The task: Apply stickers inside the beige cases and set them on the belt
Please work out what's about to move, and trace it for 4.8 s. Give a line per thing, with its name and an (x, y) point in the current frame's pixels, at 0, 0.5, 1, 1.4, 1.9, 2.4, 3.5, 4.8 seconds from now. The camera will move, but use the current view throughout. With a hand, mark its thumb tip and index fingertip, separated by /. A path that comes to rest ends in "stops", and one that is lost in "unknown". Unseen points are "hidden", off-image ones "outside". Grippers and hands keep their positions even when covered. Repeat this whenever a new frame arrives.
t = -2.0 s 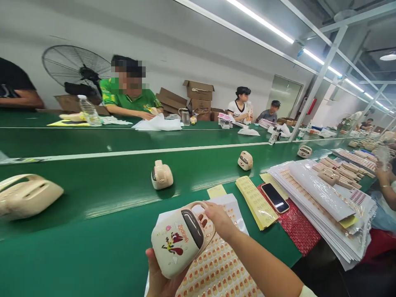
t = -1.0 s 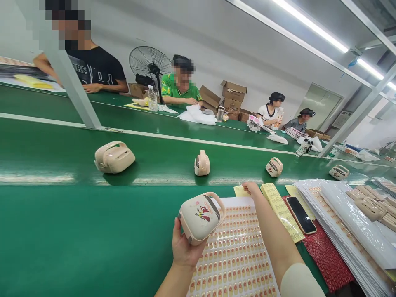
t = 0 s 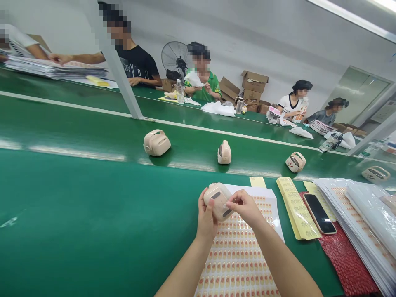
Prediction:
beige case with handle and cartoon print: (218, 201) (217, 201) (213, 200) (216, 199) (214, 198) (214, 203) (246, 222) (244, 223)
left hand: (211, 197)/(207, 190) (210, 198)/(205, 190) (198, 194)/(208, 190) (200, 199)/(207, 190) (199, 194)/(213, 186) (198, 197)/(215, 189) (230, 220)/(243, 205) (230, 222)/(249, 206)
right hand: (225, 204)/(229, 204) (225, 203)/(228, 204) (236, 190)/(238, 193) (254, 177)/(256, 180) (264, 217)/(261, 207) outside (259, 221)/(261, 224) (250, 224)/(259, 207)

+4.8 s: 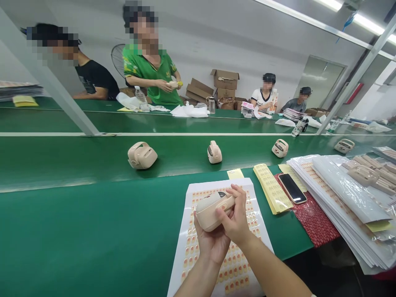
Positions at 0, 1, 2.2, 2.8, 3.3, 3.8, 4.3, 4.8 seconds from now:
beige case with handle and cartoon print: (213, 210) (203, 222) (218, 241) (219, 240) (220, 241) (223, 248) (213, 236) (215, 225)
left hand: (200, 213)/(219, 194) (186, 225)/(195, 209) (221, 264)/(215, 217) (223, 256)/(216, 217) (224, 258)/(217, 221) (223, 260)/(221, 226) (192, 255)/(218, 212) (219, 240)/(205, 211)
right hand: (218, 210)/(226, 192) (245, 296)/(240, 273) (219, 224)/(224, 224) (223, 223)/(227, 226) (220, 241)/(221, 203) (219, 224)/(219, 212) (234, 224)/(234, 225) (223, 219)/(232, 222)

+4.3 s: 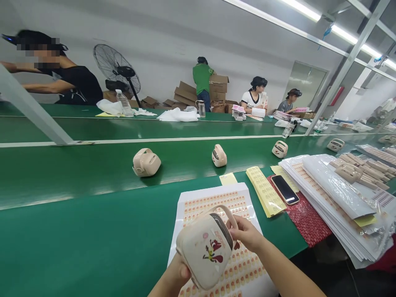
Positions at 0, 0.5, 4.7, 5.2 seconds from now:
beige case with handle and cartoon print: (206, 247) (207, 235) hidden hidden
beige case with handle and cartoon print: (147, 163) (147, 163) hidden (236, 218)
left hand: (183, 271)/(211, 220) (213, 250)/(196, 220) unknown
right hand: (228, 233)/(228, 233) (216, 228)/(226, 230) unknown

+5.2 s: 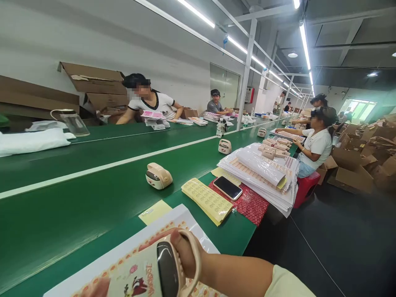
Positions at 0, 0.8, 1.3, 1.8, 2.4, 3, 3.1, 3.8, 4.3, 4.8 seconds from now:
beige case with handle and cartoon print: (152, 271) outside outside outside outside outside outside (100, 296) outside outside
right hand: (174, 234)/(141, 258) outside outside (123, 286)/(135, 286) (117, 286)/(126, 290) (112, 294)/(142, 248) unknown

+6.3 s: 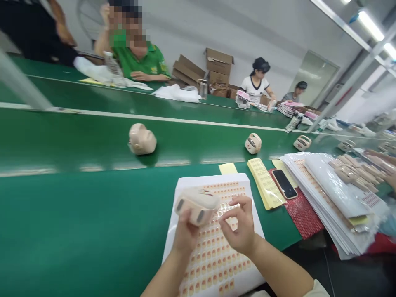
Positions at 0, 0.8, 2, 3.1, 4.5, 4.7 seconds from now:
beige case with handle and cartoon print: (197, 205) (195, 207) (198, 203) (223, 219) stops
left hand: (188, 205)/(191, 196) (177, 210)/(186, 192) (178, 205)/(196, 194) (227, 231)/(217, 205) stops
right hand: (225, 218)/(225, 217) (282, 196)/(283, 199) (234, 217)/(235, 218) (225, 213)/(224, 215) (221, 222)/(217, 197) (215, 221)/(215, 193)

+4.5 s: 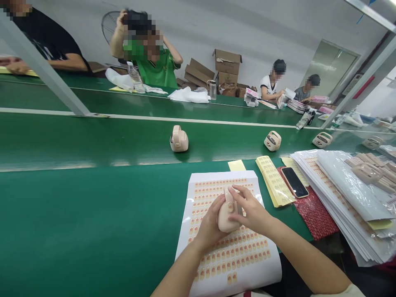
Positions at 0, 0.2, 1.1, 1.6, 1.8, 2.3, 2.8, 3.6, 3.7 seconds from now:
beige case with handle and cartoon print: (230, 212) (231, 213) (212, 202) (210, 202) (207, 202) stops
left hand: (235, 225)/(224, 199) (235, 227)/(225, 201) (193, 203)/(219, 193) (192, 203)/(215, 191) (189, 202)/(209, 191) (195, 207)/(197, 190) (193, 207)/(198, 192) (201, 209)/(198, 192) (199, 209)/(199, 192)
right hand: (229, 216)/(225, 192) (223, 216)/(223, 188) (222, 206)/(223, 202) (222, 205)/(222, 200) (223, 204)/(222, 200) (226, 201)/(226, 196) (224, 202)/(226, 201) stops

